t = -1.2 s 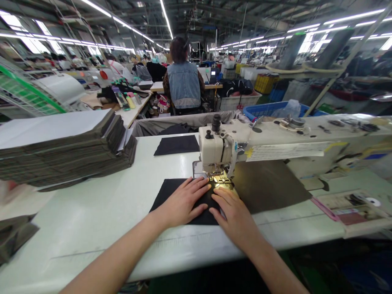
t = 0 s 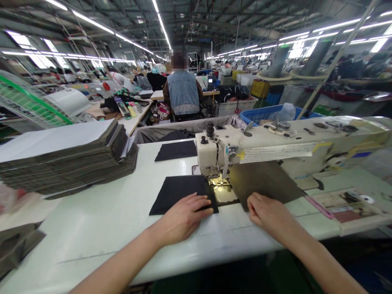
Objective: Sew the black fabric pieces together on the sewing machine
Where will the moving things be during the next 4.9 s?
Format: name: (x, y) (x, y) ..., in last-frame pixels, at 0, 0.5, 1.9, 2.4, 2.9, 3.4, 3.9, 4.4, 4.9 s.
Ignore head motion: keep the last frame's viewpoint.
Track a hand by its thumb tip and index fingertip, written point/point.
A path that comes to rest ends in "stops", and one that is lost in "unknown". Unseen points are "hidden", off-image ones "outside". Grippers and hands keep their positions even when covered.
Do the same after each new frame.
black folded fabric piece: (184, 194) (181, 182) (168, 169) stops
black fabric piece with olive reverse: (265, 183) (269, 176) (241, 216) (204, 242) (199, 212) (195, 214) (195, 213) (192, 218) (190, 219)
left hand: (200, 218)/(214, 213) (199, 201)/(211, 197) (209, 244)/(222, 211) (174, 274)/(193, 261) (179, 207)/(177, 213) (175, 208)/(174, 213) (176, 204)/(173, 208) (168, 206)/(166, 213) (167, 206)/(165, 215)
right hand: (257, 206)/(253, 211) (275, 193)/(277, 195) (233, 256)/(218, 261) (239, 284)/(219, 274) (221, 206)/(223, 190) (217, 208)/(213, 205) (218, 208)/(214, 205) (217, 211)/(215, 207) (217, 213)/(215, 208)

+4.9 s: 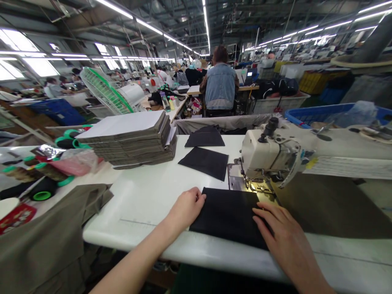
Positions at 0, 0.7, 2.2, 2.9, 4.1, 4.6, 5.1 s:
black fabric piece with olive reverse: (228, 216) (228, 215) (221, 201) (220, 197) (216, 166) (206, 177) (218, 192)
left hand: (202, 195)/(200, 203) (203, 196)/(206, 192) (241, 212)/(248, 191) (239, 225)/(259, 224) (235, 185)/(244, 176) (218, 193)/(227, 186) (202, 187)/(217, 175)
right hand: (258, 217)/(253, 211) (258, 217)/(253, 211) (249, 213)/(247, 197) (259, 230)/(251, 217) (258, 212)/(254, 209) (262, 217)/(259, 214) (265, 212)/(259, 214)

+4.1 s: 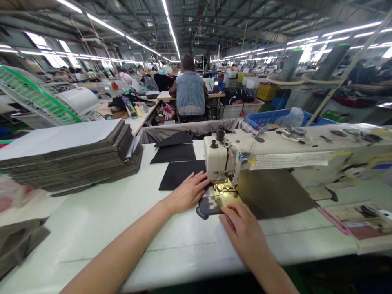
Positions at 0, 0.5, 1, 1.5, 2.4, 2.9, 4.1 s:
black fabric piece with olive reverse: (184, 176) (175, 189) (187, 202) (189, 213) (190, 209) (191, 207) (187, 181)
black fabric piece with olive reverse: (276, 193) (276, 193) (276, 193) (276, 193) (276, 193) (276, 193) (275, 184)
left hand: (204, 191)/(212, 181) (188, 204)/(197, 195) (170, 201)/(185, 184) (191, 218)/(199, 204) (209, 215)/(216, 197) (208, 240)/(224, 235) (205, 201)/(216, 200)
right hand: (223, 214)/(221, 212) (226, 219)/(225, 216) (229, 213)/(225, 216) (215, 229)/(211, 218) (220, 222)/(213, 210) (264, 220)/(259, 222) (283, 204)/(281, 198)

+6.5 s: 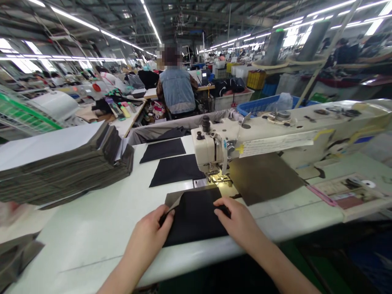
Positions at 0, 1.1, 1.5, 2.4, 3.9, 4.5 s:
black fabric piece with olive reverse: (195, 216) (195, 214) (195, 217) (191, 217) (184, 202) (180, 181)
left hand: (170, 213)/(170, 221) (170, 208)/(170, 215) (166, 207)/(166, 212) (194, 217)/(198, 199) (204, 229)/(220, 221) (196, 191)/(210, 187)
right hand: (219, 211)/(214, 207) (216, 202)/(212, 199) (217, 205)/(214, 202) (201, 214)/(190, 201) (224, 224)/(217, 215) (213, 194)/(212, 190)

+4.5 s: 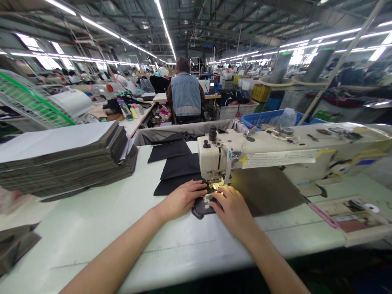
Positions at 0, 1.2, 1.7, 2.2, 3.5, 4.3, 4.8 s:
black fabric piece with olive reverse: (181, 185) (173, 186) (187, 211) (185, 210) (183, 194) (181, 178) (179, 177)
black fabric piece with olive reverse: (268, 190) (268, 190) (268, 190) (268, 190) (266, 188) (270, 180) (276, 204)
left hand: (196, 197)/(210, 194) (151, 174)/(147, 158) (193, 214)/(201, 200) (204, 218)/(209, 196) (204, 216)/(215, 213) (200, 190)/(211, 189) unknown
right hand: (213, 202)/(212, 198) (218, 214)/(214, 212) (214, 219)/(209, 217) (217, 214)/(210, 207) (259, 212)/(261, 217) (272, 195)/(277, 188) (295, 244)/(296, 240)

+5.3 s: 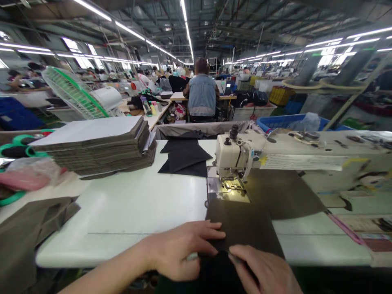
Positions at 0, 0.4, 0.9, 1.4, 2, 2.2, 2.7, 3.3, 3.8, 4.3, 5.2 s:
black fabric piece with olive reverse: (242, 237) (223, 242) (211, 210) (206, 207) (207, 209) (207, 209) (207, 209) (206, 214) (206, 213) (210, 213) (200, 201)
left hand: (202, 268)/(225, 260) (192, 243)/(199, 244) (188, 206)/(185, 210) (186, 200)/(181, 206) (186, 201)/(181, 206) (186, 202)/(180, 207) (185, 201)/(181, 207) (181, 200)/(179, 207) (181, 199)/(180, 203) (200, 208)/(206, 196) (218, 206)/(223, 189)
right hand: (239, 259)/(229, 258) outside/(228, 243) (230, 205)/(232, 199) (230, 210)/(226, 208) (230, 208)/(225, 205) (230, 208)/(225, 205) (231, 208)/(226, 205) (230, 212)/(226, 209) (230, 212)/(227, 208) (225, 210)/(218, 208) (227, 208)/(224, 199)

